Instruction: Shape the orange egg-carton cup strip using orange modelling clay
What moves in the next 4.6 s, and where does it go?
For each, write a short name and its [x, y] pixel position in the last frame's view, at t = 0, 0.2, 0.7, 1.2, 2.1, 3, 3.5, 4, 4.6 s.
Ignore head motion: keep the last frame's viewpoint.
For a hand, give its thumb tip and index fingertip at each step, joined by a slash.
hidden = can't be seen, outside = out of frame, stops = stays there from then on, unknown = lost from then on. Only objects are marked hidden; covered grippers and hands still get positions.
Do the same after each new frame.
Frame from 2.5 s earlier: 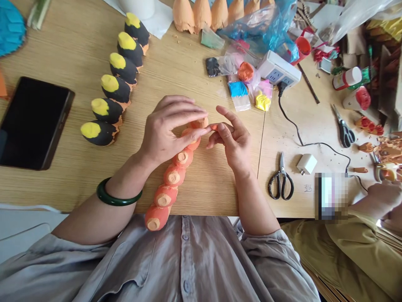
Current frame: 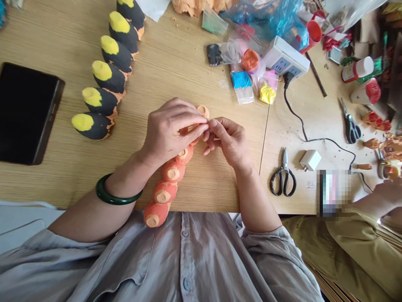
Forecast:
orange egg-carton cup strip: [177, 164] [177, 164] [177, 164] [177, 164] [183, 174] [185, 180] [181, 181] [172, 180] [167, 182]
small piece of orange modelling clay: [208, 123] [209, 124] [209, 123] [209, 123] [218, 117] hidden hidden hidden hidden
left hand: [209, 124]/[209, 127] [211, 125]/[210, 129] [207, 106]/[203, 119] [214, 120]/[205, 135] [207, 111]/[197, 125] [218, 127]/[208, 136] [223, 119]/[205, 134] [208, 109]/[198, 127] [210, 110]/[198, 133]
right hand: [206, 116]/[207, 134] [207, 117]/[207, 132] [214, 114]/[214, 118] [198, 124]/[203, 124] [221, 108]/[219, 116] [213, 114]/[215, 122] [207, 114]/[209, 121] [205, 119]/[206, 122] [202, 126]/[207, 129]

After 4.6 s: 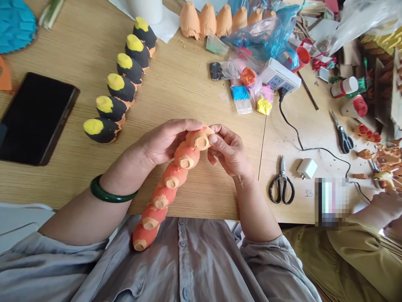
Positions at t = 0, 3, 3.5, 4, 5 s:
orange egg-carton cup strip: [170, 185] [169, 189] [169, 191] [170, 190] [202, 170]
right hand: [205, 132]/[208, 136] [200, 126]/[206, 141] [198, 124]/[207, 144] [194, 125]/[210, 141] [195, 127]/[201, 126]

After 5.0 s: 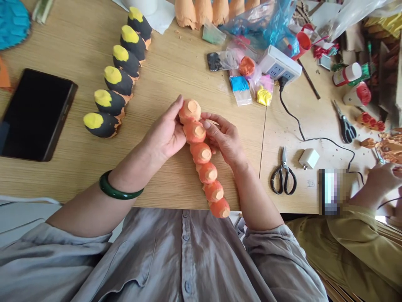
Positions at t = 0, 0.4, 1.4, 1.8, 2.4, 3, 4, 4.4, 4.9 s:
orange egg-carton cup strip: [203, 162] [210, 170] [207, 177] [207, 179] [207, 181] [210, 183] [209, 185] [212, 184] [217, 182]
left hand: [185, 91]/[186, 102] [198, 95]/[204, 110] [211, 110]/[206, 126] [210, 102]/[206, 122] [210, 113]/[204, 123] [212, 108]/[206, 129] [216, 118]/[199, 136] [211, 104]/[205, 129] [216, 126]/[213, 132]
right hand: [195, 117]/[201, 117] [203, 119]/[213, 122] [218, 126]/[215, 133] [221, 120]/[216, 131] [215, 122]/[212, 132] [212, 128]/[215, 138] [206, 132]/[210, 142] [214, 126]/[216, 135] [224, 120]/[222, 131]

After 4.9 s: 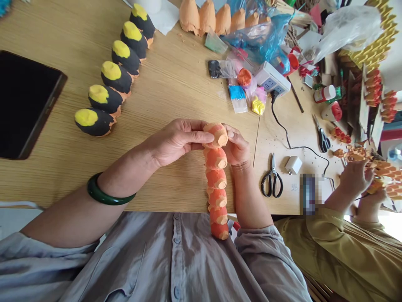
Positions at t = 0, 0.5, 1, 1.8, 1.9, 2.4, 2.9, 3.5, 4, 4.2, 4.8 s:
orange egg-carton cup strip: [217, 186] [216, 188] [214, 187] [225, 181] [224, 181] [225, 181] [226, 180] [222, 179] [200, 169] stops
left hand: [220, 134]/[215, 138] [220, 131]/[211, 139] [216, 132]/[206, 139] [214, 114]/[209, 126] [215, 116]/[211, 126] [218, 120]/[211, 129] [221, 130]/[217, 127] [221, 134]/[215, 121] [192, 124]/[201, 105] [196, 107]/[199, 104] [198, 98]/[200, 102]
right hand: [225, 127]/[220, 137] [218, 134]/[217, 143] [205, 135]/[212, 145] [218, 121]/[217, 130] [219, 120]/[217, 130] [222, 113]/[220, 129] [224, 115]/[219, 128] [226, 108]/[217, 125] [222, 121]/[226, 116] [223, 116]/[223, 116] [229, 110]/[222, 124]

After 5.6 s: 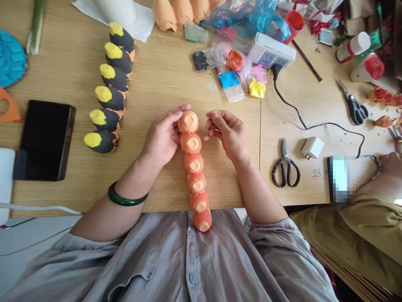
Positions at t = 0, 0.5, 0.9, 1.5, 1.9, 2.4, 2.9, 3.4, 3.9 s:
small piece of orange modelling clay: [210, 115] [205, 117] [202, 126] [200, 126] [200, 126] [200, 126] [198, 126] [198, 126] [200, 129]
left hand: [187, 108]/[189, 110] [187, 109]/[188, 112] [211, 124]/[203, 121] [210, 123]/[204, 125] [208, 133]/[202, 118] [205, 132]/[202, 115] [204, 129]/[203, 118] [202, 128]/[203, 119] [200, 128]/[202, 127]
right hand: [206, 108]/[207, 116] [200, 115]/[203, 117] [199, 114]/[202, 133] [197, 117]/[203, 134] [193, 116]/[203, 133] [194, 115]/[204, 133] [194, 116]/[201, 131] [196, 119]/[201, 132] [196, 120]/[201, 133]

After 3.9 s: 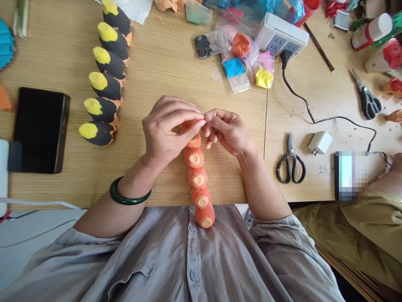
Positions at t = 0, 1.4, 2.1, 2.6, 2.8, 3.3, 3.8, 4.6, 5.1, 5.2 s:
orange egg-carton cup strip: [196, 169] [196, 169] [196, 169] [198, 169] [200, 172] [199, 174] [198, 176] [197, 179] [180, 177] [182, 176]
small piece of orange modelling clay: [203, 120] hidden [210, 111] [202, 115] [199, 117] [194, 116] [195, 120] stops
left hand: [203, 120]/[205, 118] [204, 117]/[210, 113] [189, 102]/[172, 87] [199, 109]/[185, 94] [200, 104]/[190, 100] [197, 101]/[189, 104] [199, 100]/[191, 115] [199, 123]/[200, 115] [200, 112]/[196, 113] [199, 115]/[198, 111]
right hand: [199, 109]/[204, 125] [201, 113]/[203, 120] [204, 98]/[208, 114] [195, 107]/[201, 113] [189, 113]/[198, 116] [194, 121]/[193, 122] [192, 122]/[194, 124] [189, 119]/[195, 120] [197, 109]/[202, 98] [191, 116]/[198, 96]

